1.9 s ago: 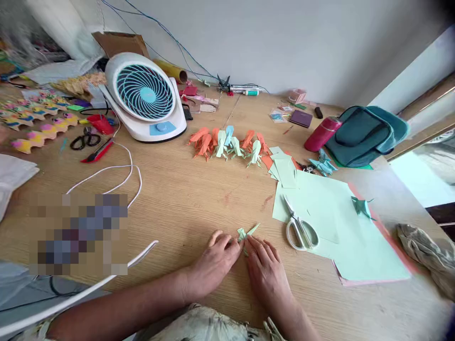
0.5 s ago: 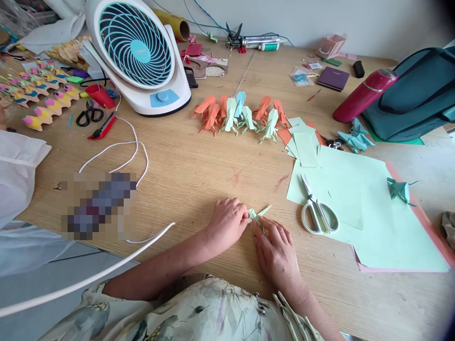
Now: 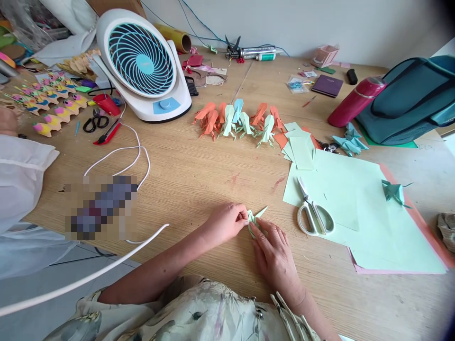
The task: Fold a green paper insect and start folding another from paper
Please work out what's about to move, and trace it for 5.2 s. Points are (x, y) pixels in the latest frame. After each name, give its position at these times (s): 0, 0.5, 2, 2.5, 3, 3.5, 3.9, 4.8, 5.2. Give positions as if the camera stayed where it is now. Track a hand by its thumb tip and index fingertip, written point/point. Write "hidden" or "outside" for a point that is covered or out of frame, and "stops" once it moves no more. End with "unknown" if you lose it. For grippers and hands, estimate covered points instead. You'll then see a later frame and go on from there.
light green origami insect: (252, 221) (262, 227) (268, 229) (267, 228) (266, 229) (265, 226) (260, 227) (254, 230) (253, 233)
left hand: (248, 221)/(247, 223) (254, 225)/(253, 228) (259, 227)/(256, 234) (254, 230)/(253, 235) (248, 231)/(245, 240) (264, 230)/(260, 226) (265, 227)/(259, 225) (260, 228)/(248, 229) (259, 235)/(249, 232)
right hand: (258, 241)/(248, 225) (269, 230)/(271, 221) (261, 231)/(259, 233) (263, 229)/(259, 233) (263, 230)/(260, 236) (259, 230)/(257, 234) (262, 229)/(260, 235) (260, 230)/(258, 232) (260, 232)/(258, 237)

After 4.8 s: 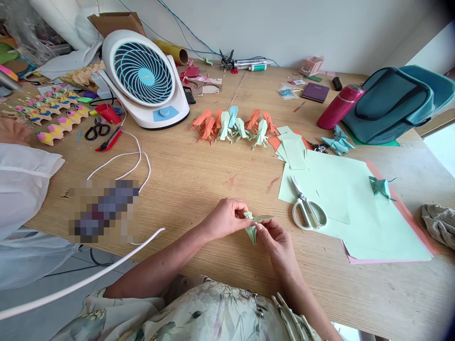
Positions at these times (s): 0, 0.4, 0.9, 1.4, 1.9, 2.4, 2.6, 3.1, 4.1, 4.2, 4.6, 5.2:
light green origami insect: (251, 225) (250, 228) (245, 221) (244, 232) (243, 235) (244, 233) (244, 235) (245, 236) (244, 237) (244, 237) (246, 234) (246, 231)
left hand: (257, 223)/(246, 225) (256, 229)/(247, 227) (250, 219)/(243, 218) (247, 229)/(241, 228) (243, 228)/(247, 225) (232, 238)/(245, 231) (231, 240)/(248, 234) (240, 241)/(249, 233) (240, 254)/(251, 234) (241, 254)/(250, 233) (240, 240)/(249, 233) (240, 233)/(249, 229)
right hand: (257, 224)/(255, 228) (256, 226)/(255, 232) (260, 230)/(256, 227) (259, 245)/(246, 236) (255, 241)/(244, 231) (256, 242)/(242, 231) (256, 243)/(244, 233) (254, 248)/(251, 250) (242, 263)/(244, 236) (242, 263)/(245, 235) (240, 264)/(247, 245) (250, 244)/(247, 241)

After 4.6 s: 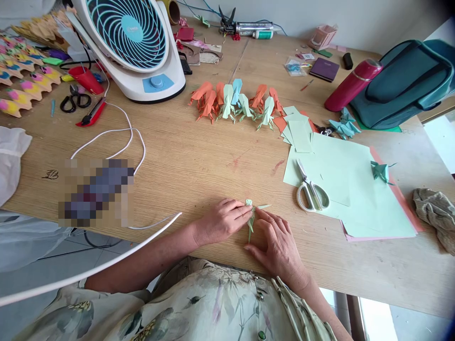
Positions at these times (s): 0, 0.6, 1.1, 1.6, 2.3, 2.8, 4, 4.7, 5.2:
right hand: (246, 244)/(253, 226) (256, 225)/(253, 222) (261, 226)/(251, 224) (259, 227)/(250, 224) (259, 228)/(251, 225) (259, 224)/(254, 223) (260, 218)/(255, 221) stops

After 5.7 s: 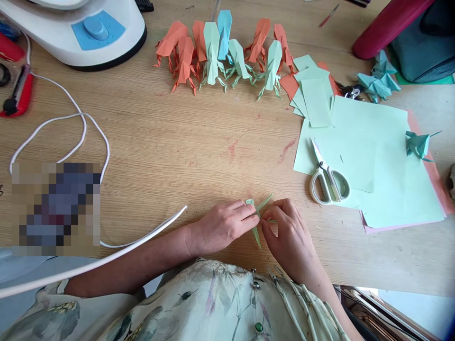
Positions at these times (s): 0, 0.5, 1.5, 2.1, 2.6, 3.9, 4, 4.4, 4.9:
left hand: (252, 221)/(255, 221) (247, 232)/(251, 224) (255, 223)/(252, 226) (254, 231)/(257, 225) (252, 230)/(259, 223) (245, 219)/(244, 218) (245, 218)/(244, 214) (244, 212)/(244, 216) (243, 210)/(244, 215)
right hand: (266, 219)/(265, 223) (270, 219)/(268, 222) (272, 218)/(267, 224) (275, 234)/(263, 232) (276, 232)/(261, 233) (264, 228)/(256, 234) (264, 227)/(257, 234) (264, 223)/(256, 229) (265, 224)/(256, 230)

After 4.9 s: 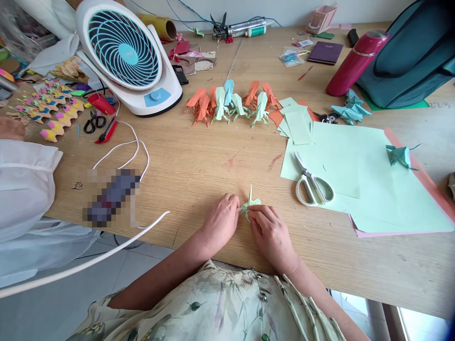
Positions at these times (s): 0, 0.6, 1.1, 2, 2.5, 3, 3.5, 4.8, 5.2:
left hand: (237, 207)/(238, 211) (240, 215)/(243, 213) (241, 212)/(244, 211) (237, 218)/(237, 220) (236, 222)/(239, 224) (240, 216)/(242, 218) (239, 214)/(242, 217) (240, 209)/(239, 213) (238, 208)/(236, 213)
right hand: (252, 216)/(245, 221) (255, 224)/(246, 227) (256, 224)/(246, 226) (256, 222)/(246, 224) (256, 223)/(247, 224) (256, 222)/(247, 225) (256, 222)/(247, 224) (258, 224)/(245, 218) (260, 225)/(243, 214)

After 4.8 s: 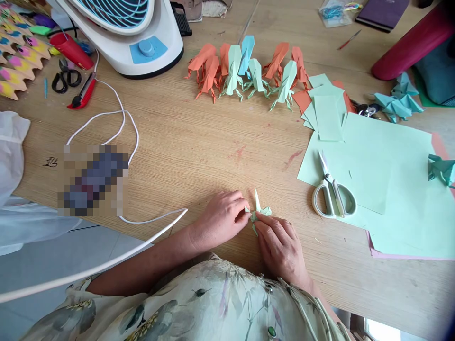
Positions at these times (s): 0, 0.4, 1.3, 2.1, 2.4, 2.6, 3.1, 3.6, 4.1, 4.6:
left hand: (245, 212)/(243, 216) (243, 211)/(240, 217) (243, 210)/(242, 209) (230, 226)/(250, 217) (238, 239)/(250, 217) (241, 249)/(250, 217) (244, 259)/(253, 220) (243, 251)/(251, 224) (240, 253)/(252, 224) (245, 260)/(252, 224)
right hand: (264, 232)/(251, 224) (266, 233)/(249, 220) (265, 233)/(249, 220) (265, 234)/(250, 220) (267, 234)/(250, 221) (267, 234)/(250, 221) (269, 232)/(252, 221) (269, 229)/(258, 214) stops

